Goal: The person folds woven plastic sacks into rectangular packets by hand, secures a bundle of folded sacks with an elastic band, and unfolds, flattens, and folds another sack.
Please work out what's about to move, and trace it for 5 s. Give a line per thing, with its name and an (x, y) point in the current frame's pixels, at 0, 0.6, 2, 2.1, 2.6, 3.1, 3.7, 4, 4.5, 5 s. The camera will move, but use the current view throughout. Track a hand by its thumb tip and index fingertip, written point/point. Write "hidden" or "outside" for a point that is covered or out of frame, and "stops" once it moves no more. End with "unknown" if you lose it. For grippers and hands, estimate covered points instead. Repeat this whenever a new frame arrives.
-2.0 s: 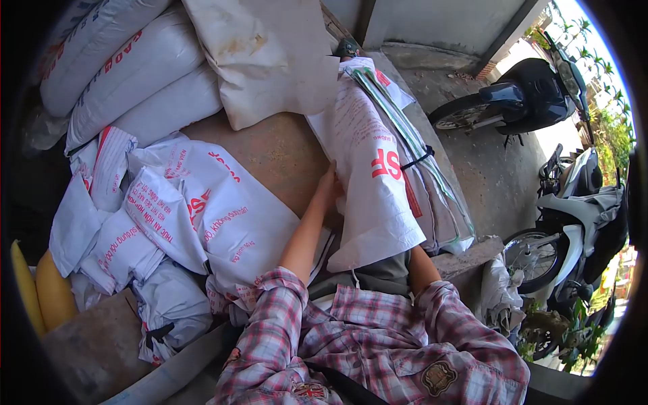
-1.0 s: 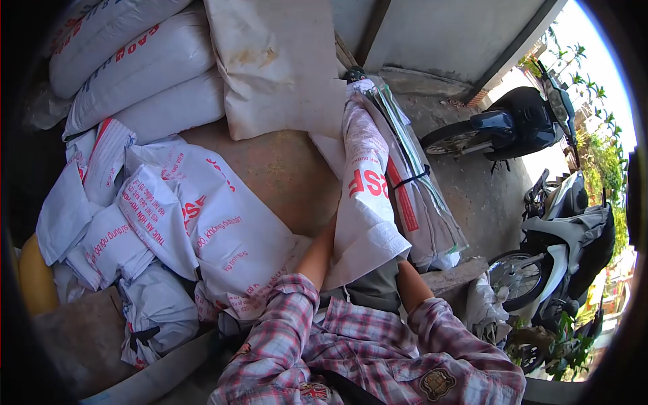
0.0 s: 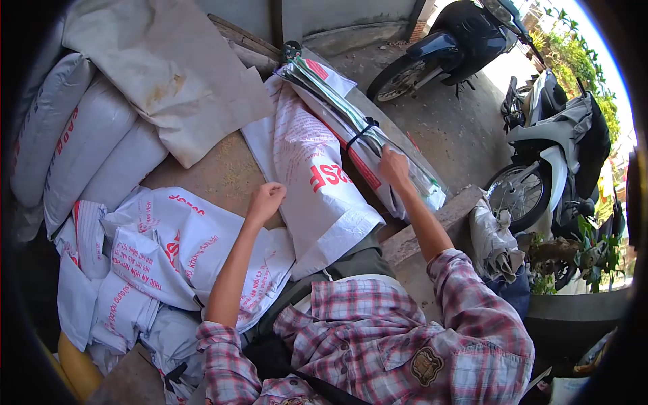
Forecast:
bundle of folded green-edged sacks: (364, 137) (356, 155) (358, 144) (357, 144) (333, 128) (329, 133) (341, 139) stops
black elastic band: (362, 132) (362, 132) (361, 136) (361, 136) (359, 134) (360, 143) (338, 170) (361, 159) (299, 198) (299, 198)
tied roll of white sacks: (494, 241) (494, 241) (494, 241) (494, 241) (494, 241) (494, 241) (494, 241) (494, 241) (483, 236) (493, 208)
left hand: (283, 187)/(283, 188) (362, 248)/(359, 247) (348, 211)/(347, 198) (352, 206)/(350, 188) (365, 151)/(350, 135) (351, 148)/(352, 138) (342, 179)/(337, 176) (311, 193)/(310, 188) (255, 231)/(257, 218) (223, 228)/(227, 225)
right hand: (380, 163)/(386, 151) (366, 193)/(366, 185) (384, 116)/(387, 117) (385, 114)/(388, 115) (370, 125)/(367, 126) (376, 151)/(380, 152) (359, 157)/(352, 142) (394, 155)/(398, 148) (485, 238)/(489, 241) (520, 201)/(535, 192)

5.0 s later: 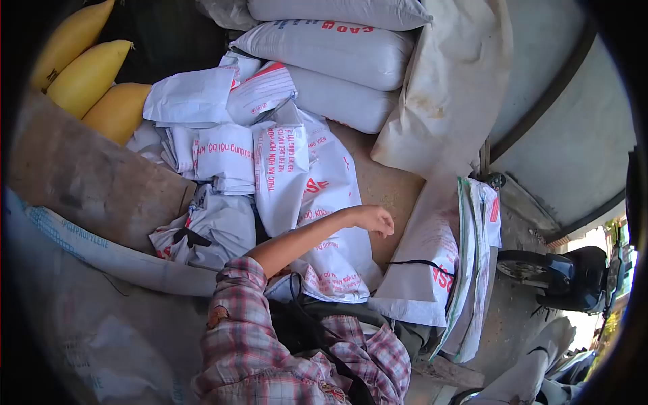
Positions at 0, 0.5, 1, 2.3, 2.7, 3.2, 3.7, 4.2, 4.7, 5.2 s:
bundle of folded green-edged sacks: (474, 263) (474, 263) (474, 263) (474, 263) (474, 263) (474, 263) (479, 278) (471, 279) (473, 277) (488, 284)
black elastic band: (423, 263) (423, 263) (423, 263) (423, 263) (423, 263) (423, 263) (443, 278) (448, 276) (446, 281) (446, 281)
tied roll of white sacks: (526, 370) (375, 62) (319, 152) (215, 15) (188, 58) hidden hidden hidden hidden hidden
left hand: (392, 233)/(391, 233) (410, 221)/(404, 229) (313, 158)/(301, 133) outside/(96, 33) (361, 136)/(346, 121) (412, 249)/(411, 234) (450, 281)/(449, 267) (463, 265)/(450, 260) (464, 276)/(454, 273) (436, 296)/(439, 287)
right hand: (521, 392)/(530, 395) outside (372, 186)/(371, 172) (285, 103)/(317, 45) (422, 234)/(422, 226) (492, 282)/(495, 284) (458, 292)/(463, 283) (469, 308)/(489, 303) (506, 310)/(505, 316) (454, 298)/(466, 291)

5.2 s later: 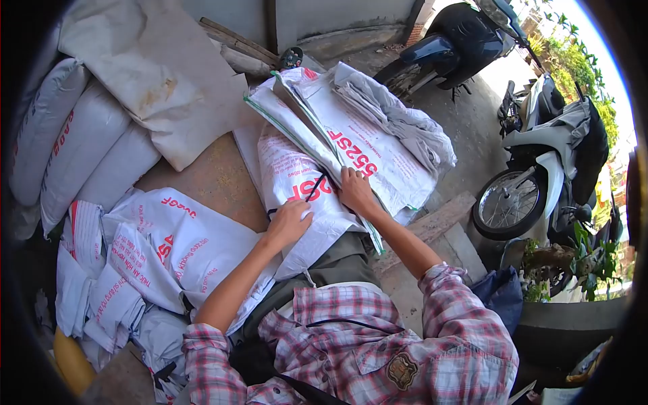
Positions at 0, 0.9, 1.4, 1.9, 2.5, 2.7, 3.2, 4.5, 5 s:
bundle of folded green-edged sacks: (359, 142) (358, 132) (353, 114) (413, 113) (438, 125) (411, 121) (411, 121) (387, 126) (382, 121)
white 552SF sack with blue seam: hidden (330, 161) (340, 128) (386, 78) (352, 165) (334, 171) (334, 194) (268, 209) (256, 212)
left hand: (312, 217)/(308, 207) (303, 237)/(301, 215) (287, 205)/(284, 193) (297, 199)/(308, 202) (267, 169)/(285, 171) (287, 205)/(295, 204) (284, 211)/(290, 207) (144, 227)/(150, 215) (117, 244)/(123, 226)
right hand: (342, 189)/(346, 172) (405, 146)/(416, 127) (371, 153)/(377, 154) (456, 79)/(455, 77) (283, 226)/(286, 223) (292, 241)/(302, 236) (429, 164)/(437, 165) (397, 205)/(407, 204) (382, 159)/(376, 153)

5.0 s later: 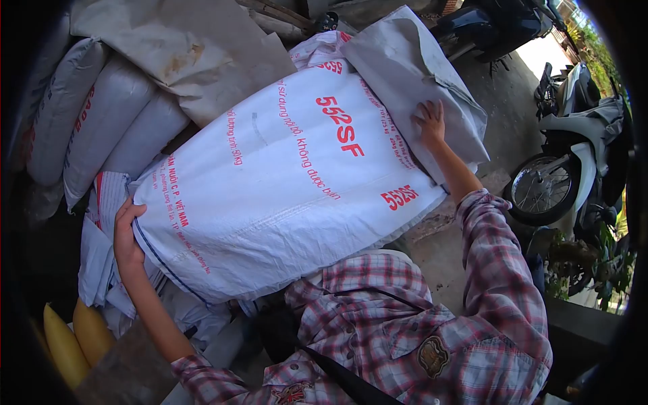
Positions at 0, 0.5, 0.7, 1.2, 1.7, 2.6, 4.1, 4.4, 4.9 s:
bundle of folded green-edged sacks: (420, 86) (427, 86) (422, 82) (401, 75) stops
white 552SF sack with blue seam: (289, 172) (277, 179) (264, 178) (278, 194) (250, 166) (255, 150) (272, 207) (262, 209) (270, 186)
left hand: (140, 207)/(147, 190) (113, 239)/(120, 223) (98, 251)/(106, 242) (128, 288)/(129, 278) (61, 228)/(61, 216) (88, 268)/(92, 255) (141, 300)/(134, 289) (127, 301)/(124, 296) (129, 297)/(134, 296)
right hand: (420, 125)/(413, 119) (448, 127)/(455, 106) (446, 129)/(449, 123) (423, 181)/(435, 189) (425, 84)/(417, 88) (470, 82)/(464, 81) (467, 161)/(469, 133) (477, 134)/(466, 118) (477, 143)/(474, 141)

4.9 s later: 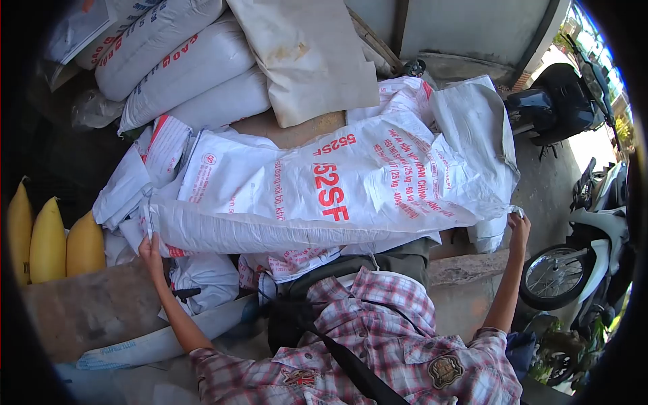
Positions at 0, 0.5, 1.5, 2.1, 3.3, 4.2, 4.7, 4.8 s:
white 552SF sack with blue seam: (329, 192) (343, 231) (332, 198) (328, 199) (346, 237) (333, 205) (348, 199) (348, 199)
left hand: (153, 233)/(157, 234) (167, 258)/(170, 261) (183, 229)/(187, 216) (187, 207)/(185, 194) (196, 269)/(198, 267) (190, 192)/(184, 194) (176, 199)/(182, 209) (187, 223)/(190, 224)
right hand: (513, 212)/(511, 210) (526, 211)/(523, 213) (498, 192)/(500, 185) (463, 197)/(465, 185) (517, 238)/(513, 233) (500, 178)/(497, 178) (506, 190)/(509, 181) (494, 206)/(497, 191)

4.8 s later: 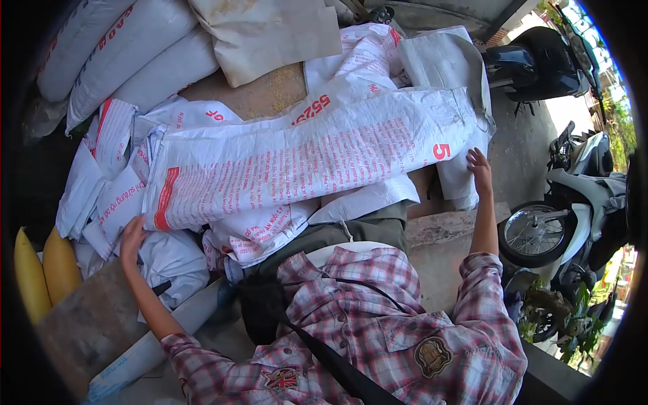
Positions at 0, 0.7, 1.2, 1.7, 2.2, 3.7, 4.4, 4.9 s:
white 552SF sack with blue seam: (309, 157) (321, 119) (323, 108) (316, 170) (306, 174) (329, 127) (308, 156) (307, 160)
left hand: (141, 216)/(146, 214) (116, 182)/(113, 183) (108, 178)/(108, 175) (137, 222)/(137, 224) (149, 203)/(157, 195) (157, 177)/(171, 160) (177, 188)/(193, 171) (175, 198)/(189, 182)
right hand: (474, 162)/(476, 146) (482, 98)/(473, 88) (478, 96)/(476, 85) (472, 197)/(467, 196) (456, 184)/(449, 183) (492, 82)/(488, 78) (349, 187)/(343, 170) (377, 188)/(370, 180)

